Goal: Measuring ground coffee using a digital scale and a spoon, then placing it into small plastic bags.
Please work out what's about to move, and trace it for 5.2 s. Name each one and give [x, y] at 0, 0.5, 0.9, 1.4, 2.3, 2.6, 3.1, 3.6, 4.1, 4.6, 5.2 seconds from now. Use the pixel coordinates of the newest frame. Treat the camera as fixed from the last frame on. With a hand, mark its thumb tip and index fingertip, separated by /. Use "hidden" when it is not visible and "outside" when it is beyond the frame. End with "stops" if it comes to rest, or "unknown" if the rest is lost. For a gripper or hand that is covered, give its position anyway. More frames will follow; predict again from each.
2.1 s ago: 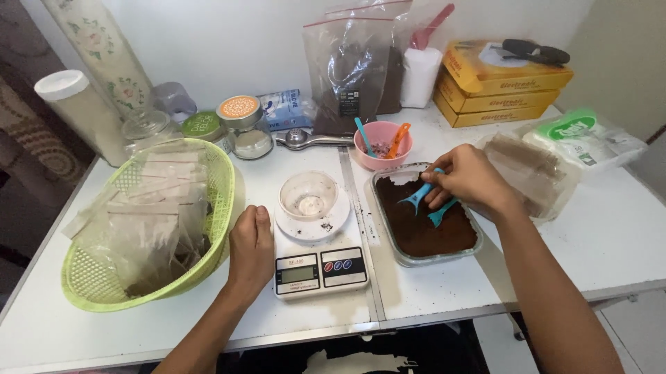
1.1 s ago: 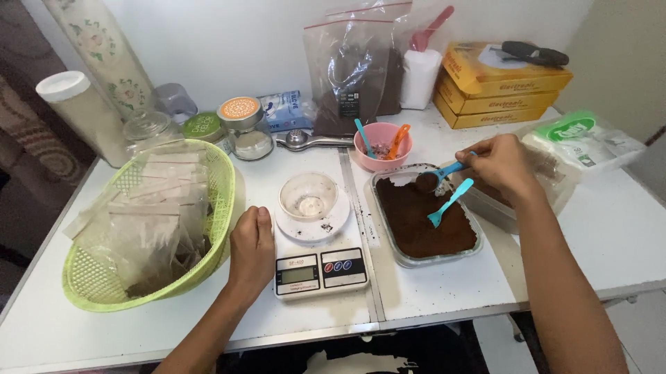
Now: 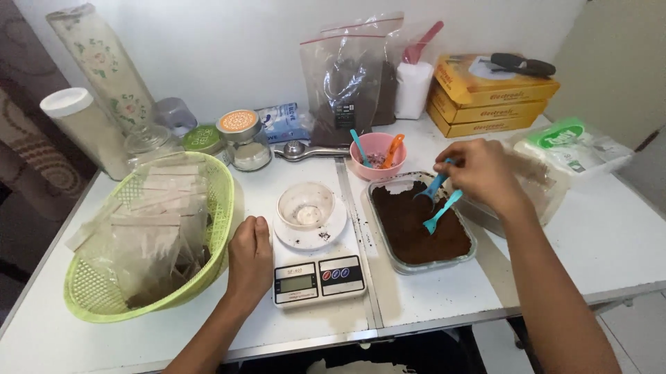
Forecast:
blue measuring scoop: [433, 188] [419, 200] [438, 176] [436, 180] [436, 176] [436, 176] [422, 170] [355, 178] [315, 201] [371, 166] [401, 190]
right hand: [438, 168]/[436, 163] [425, 187]/[424, 184] [453, 157]/[454, 153] [451, 165]/[452, 162] [450, 164]/[451, 159] [451, 164]/[451, 160] [443, 154]/[446, 152] [381, 172]/[382, 166] [328, 214]/[320, 208] [394, 167]/[390, 148] [409, 187]/[407, 176]

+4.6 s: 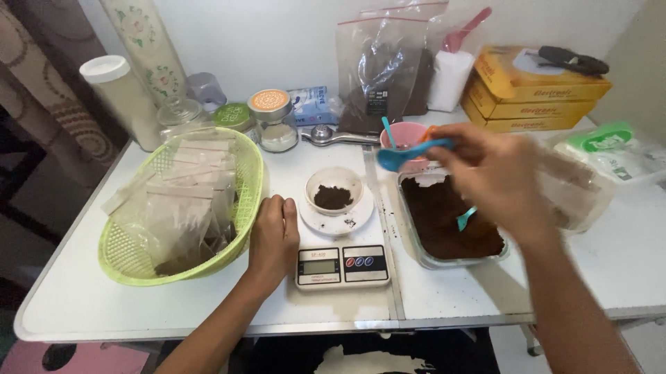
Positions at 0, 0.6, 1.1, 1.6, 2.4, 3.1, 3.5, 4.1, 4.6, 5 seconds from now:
blue measuring scoop: [409, 153] [434, 181] [442, 196] [468, 171] [470, 173] [421, 163] [361, 180] [380, 156] [459, 176] [464, 171]
right hand: [433, 156]/[431, 135] [441, 179]/[439, 168] [446, 188]/[441, 185] [486, 155]/[477, 159] [489, 160]/[483, 163] [445, 148]/[441, 148] [382, 176]/[382, 169] [398, 163]/[398, 153] [465, 162]/[467, 153] [528, 176]/[533, 163]

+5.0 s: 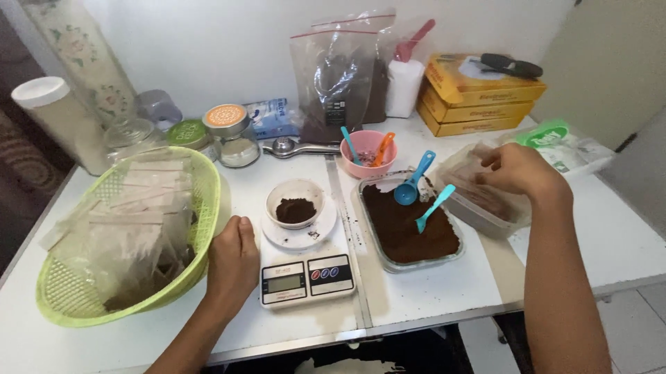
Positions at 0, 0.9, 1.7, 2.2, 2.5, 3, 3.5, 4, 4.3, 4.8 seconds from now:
small clear plastic zip bag: [479, 166] [499, 134] [318, 204] [310, 215] [311, 230] [304, 243] [310, 250] [314, 241] [316, 233] [304, 224]
left hand: [244, 221]/[247, 246] [253, 225]/[252, 252] [323, 236]/[302, 196] [326, 232]/[304, 203] [327, 245]/[309, 223] [323, 266]/[305, 241] [317, 258]/[301, 247] [301, 244]/[282, 234] [340, 264]/[300, 189] [328, 234]/[306, 190]
right hand: [479, 175]/[483, 163] [531, 135]/[506, 134] [344, 210]/[342, 204] [328, 233]/[328, 216] [328, 257]/[326, 225] [327, 257]/[329, 253] [341, 249]/[319, 255] [350, 250]/[331, 209] [343, 236]/[332, 206] [359, 201]/[352, 184]

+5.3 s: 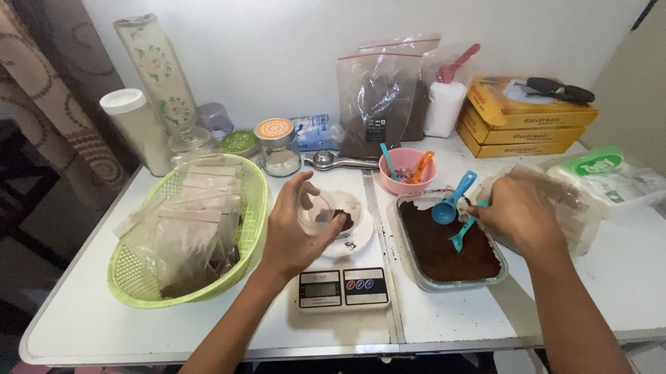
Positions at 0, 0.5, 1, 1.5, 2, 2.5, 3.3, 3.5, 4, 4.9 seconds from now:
small teal plastic spoon: [468, 224] [461, 221] [465, 222] [455, 214] [402, 192] [360, 211] [360, 214] [367, 202] [342, 219] [365, 211]
left hand: [341, 217]/[311, 175] [333, 214]/[304, 177] [329, 215]/[299, 183] [328, 216]/[298, 182] [324, 216]/[298, 184] [319, 215]/[296, 185] [329, 220]/[304, 187] [336, 226]/[306, 186] [339, 229]/[313, 189] [335, 224]/[308, 189]
right hand: [467, 215]/[496, 223] [458, 207]/[488, 218] [465, 205]/[474, 199] [454, 206]/[454, 208] [409, 184]/[410, 192] [365, 212]/[363, 205] [371, 215]/[363, 209] [381, 204]/[373, 199] [349, 231]/[343, 219] [376, 210]/[367, 207]

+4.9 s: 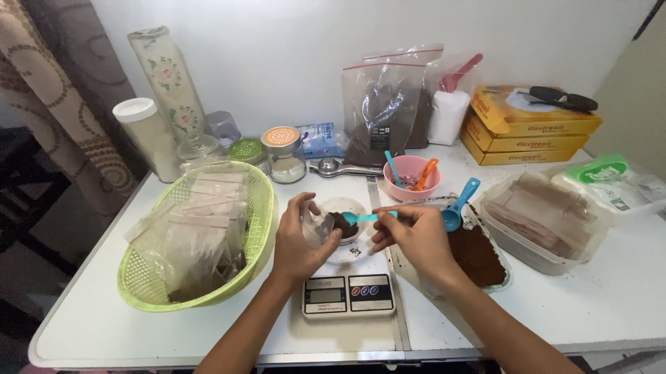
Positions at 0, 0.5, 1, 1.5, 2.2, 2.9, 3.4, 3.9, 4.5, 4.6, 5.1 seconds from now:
small teal plastic spoon: [368, 217] [340, 229] [364, 218] [362, 222] [342, 222] [354, 221] [367, 226] [370, 217] [344, 229] [336, 232] [362, 206]
left hand: [339, 231]/[312, 195] [342, 235]/[314, 195] [338, 229]/[310, 195] [334, 226]/[305, 194] [340, 231]/[311, 195] [336, 229]/[310, 196] [337, 227]/[311, 196] [336, 227]/[306, 195] [342, 232]/[313, 196] [340, 233]/[311, 197] [326, 229]/[297, 190]
right hand: [379, 217]/[370, 213] [352, 236]/[344, 223] [373, 222]/[369, 213] [371, 223]/[365, 219] [355, 231]/[350, 217] [367, 222]/[361, 213] [373, 224]/[368, 220] [383, 215]/[378, 215] [354, 236]/[346, 223] [349, 243]/[343, 226] [381, 207]/[374, 199]

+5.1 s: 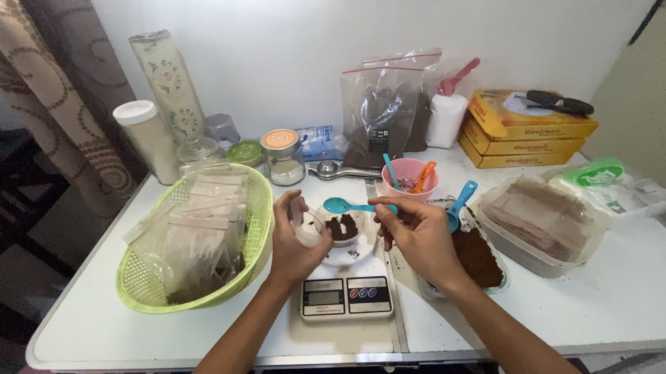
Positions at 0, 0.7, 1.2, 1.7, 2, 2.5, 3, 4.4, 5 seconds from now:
small teal plastic spoon: [360, 208] [359, 210] [351, 225] [359, 211] [358, 213] [355, 215] [353, 226] [354, 230] [359, 215]
left hand: [325, 231]/[296, 192] [326, 229]/[298, 191] [325, 226]/[305, 193] [326, 228]/[310, 194] [325, 228]/[311, 195] [325, 229]/[312, 195] [324, 228]/[312, 195] [323, 228]/[318, 197] [326, 227]/[319, 200]
right hand: [379, 208]/[372, 200] [371, 215]/[368, 207] [364, 230]/[359, 220] [373, 217]/[369, 208] [370, 221]/[366, 213] [369, 225]/[363, 214] [366, 235]/[359, 227] [371, 239]/[360, 232] [376, 228]/[363, 216]

